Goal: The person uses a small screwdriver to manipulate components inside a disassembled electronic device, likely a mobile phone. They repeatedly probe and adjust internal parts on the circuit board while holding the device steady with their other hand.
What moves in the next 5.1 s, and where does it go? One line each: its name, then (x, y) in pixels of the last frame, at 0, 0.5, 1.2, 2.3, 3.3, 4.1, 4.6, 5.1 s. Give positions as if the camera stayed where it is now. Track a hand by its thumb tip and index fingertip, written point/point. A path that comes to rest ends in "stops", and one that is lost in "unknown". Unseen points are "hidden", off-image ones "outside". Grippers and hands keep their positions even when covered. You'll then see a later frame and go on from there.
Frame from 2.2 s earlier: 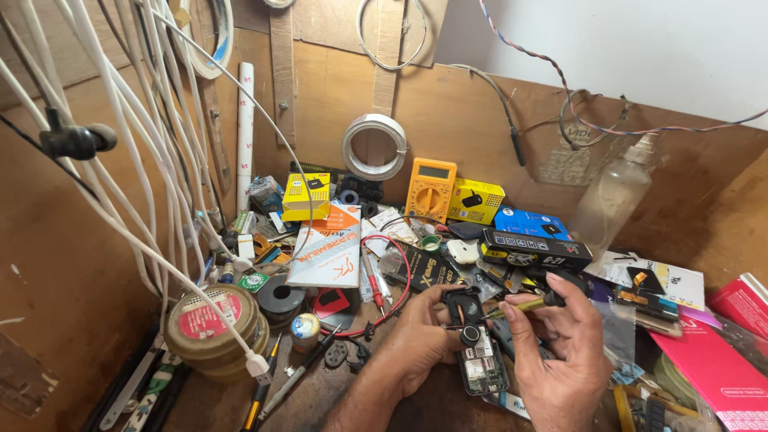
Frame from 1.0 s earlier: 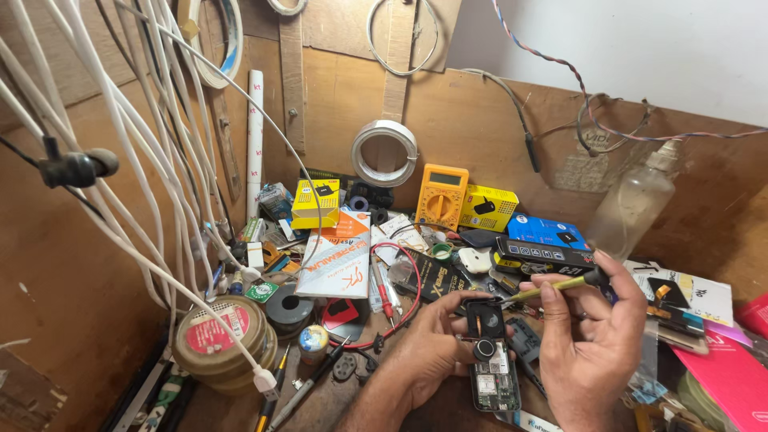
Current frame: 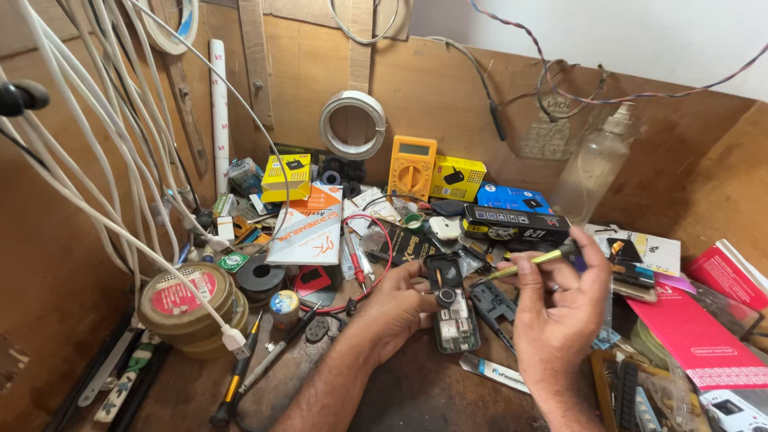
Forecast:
opened black mobile phone: (451, 304) (447, 299) (445, 297) (432, 276) (439, 276) (446, 282) (436, 288) (436, 282)
small brass screwdriver with black cap: (530, 262) (501, 271) (506, 273) (501, 278) (502, 287) (500, 286) (495, 280) (491, 281)
left hand: (448, 301)/(450, 273) (437, 299)/(448, 266) (437, 313)/(431, 258) (425, 284)/(415, 250) (424, 278)/(420, 251) (433, 292)/(434, 263) (435, 265)/(441, 260) (460, 317)/(427, 256)
right hand: (523, 260)/(569, 228) (495, 271)/(527, 239) (496, 271)/(533, 248) (502, 273)/(538, 247) (517, 274)/(518, 276) (519, 273)/(518, 275) (498, 271)/(521, 248) (505, 266)/(522, 253)

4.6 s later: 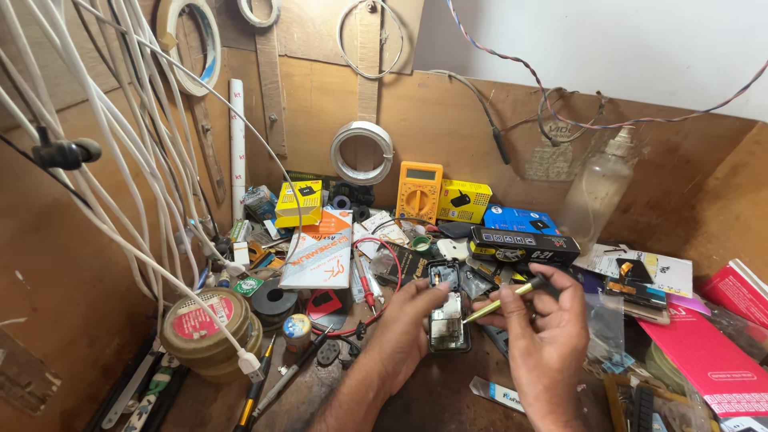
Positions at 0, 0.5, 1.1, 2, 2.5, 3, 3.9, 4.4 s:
opened black mobile phone: (446, 307) (446, 301) (449, 299) (430, 285) (425, 286) (423, 287) (426, 282) (449, 298)
small brass screwdriver with black cap: (504, 299) (501, 300) (524, 290) (495, 296) (472, 316) (464, 311) (515, 282) (548, 268)
left hand: (445, 284)/(451, 280) (470, 336)/(438, 275) (467, 339)/(430, 263) (448, 319)/(406, 254) (449, 311)/(401, 250) (443, 312)/(405, 253) (456, 299)/(415, 254) (452, 324)/(443, 265)
right hand: (507, 290)/(529, 267) (514, 285)/(531, 272) (537, 280)/(565, 265) (490, 294)/(510, 289) (462, 309)/(468, 298) (464, 305)/(467, 309) (511, 289)/(514, 278) (556, 265)/(543, 261)

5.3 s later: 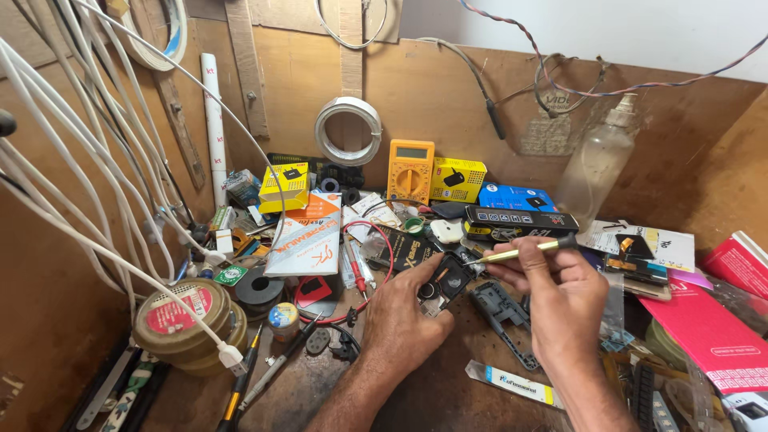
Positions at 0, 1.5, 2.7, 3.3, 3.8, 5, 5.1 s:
opened black mobile phone: (439, 289) (437, 287) (437, 302) (428, 311) stops
small brass screwdriver with black cap: (518, 252) (517, 257) (501, 276) (482, 287) (481, 281) (470, 279) (472, 277)
left hand: (443, 316)/(434, 255) (441, 313)/(427, 259) (432, 327)/(424, 286) (421, 328)/(423, 295) (422, 323)/(425, 293) stops
right hand: (528, 240)/(513, 243) (512, 251)/(501, 251) (502, 270)/(534, 234) (481, 283)/(507, 247) (474, 283)/(500, 247) (464, 293)/(482, 246) (458, 296)/(484, 246)

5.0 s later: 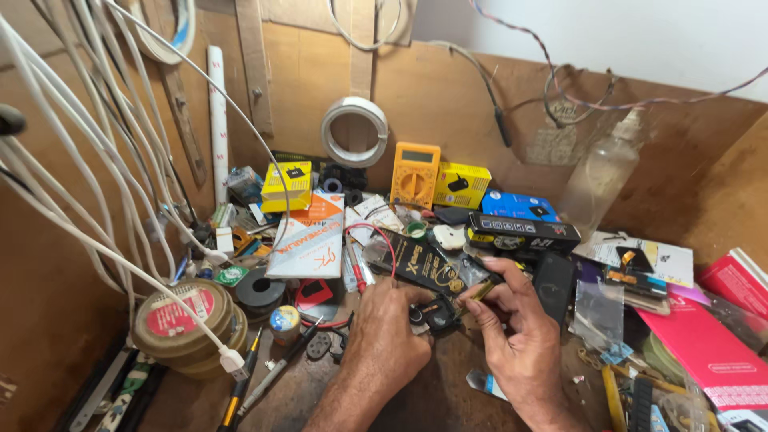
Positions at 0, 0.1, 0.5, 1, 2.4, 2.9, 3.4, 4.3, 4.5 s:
right hand: (469, 303)/(489, 256) (462, 306)/(491, 256) (464, 299)/(487, 252) (466, 291)/(487, 251) (463, 298)/(487, 251) (458, 291)/(484, 248) (455, 295)/(482, 246) (462, 292)/(488, 247) (462, 299)/(486, 251)

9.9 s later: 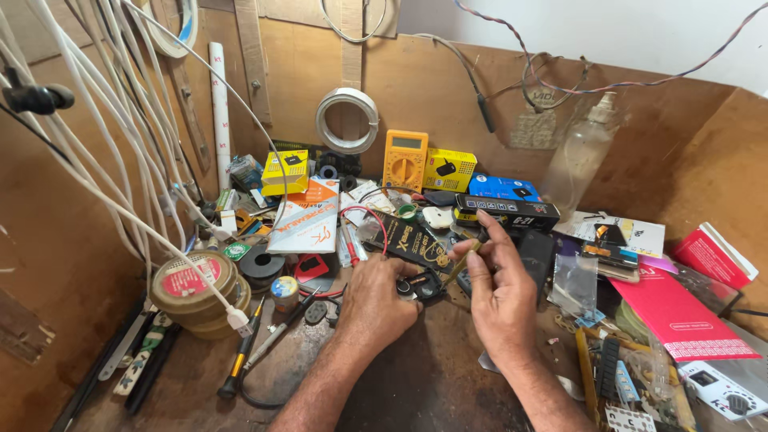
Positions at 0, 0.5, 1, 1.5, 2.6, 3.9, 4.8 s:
opened black mobile phone: (418, 287) (417, 288) (417, 288) (417, 288) (438, 283) (423, 272) (417, 270)
small brass screwdriver with black cap: (462, 262) (466, 260) (467, 258) (466, 259) (496, 255) (480, 245) (501, 273)
left hand: (415, 305)/(413, 275) (415, 306)/(413, 275) (416, 308)/(412, 275) (417, 308)/(411, 275) (414, 293)/(437, 255) (425, 274)/(413, 242) (403, 271)/(399, 240)
right hand: (468, 257)/(481, 218) (459, 256)/(476, 222) (464, 257)/(474, 224) (469, 255)/(485, 215) (492, 252)/(509, 220) (474, 256)/(485, 236) (520, 243)/(492, 248)

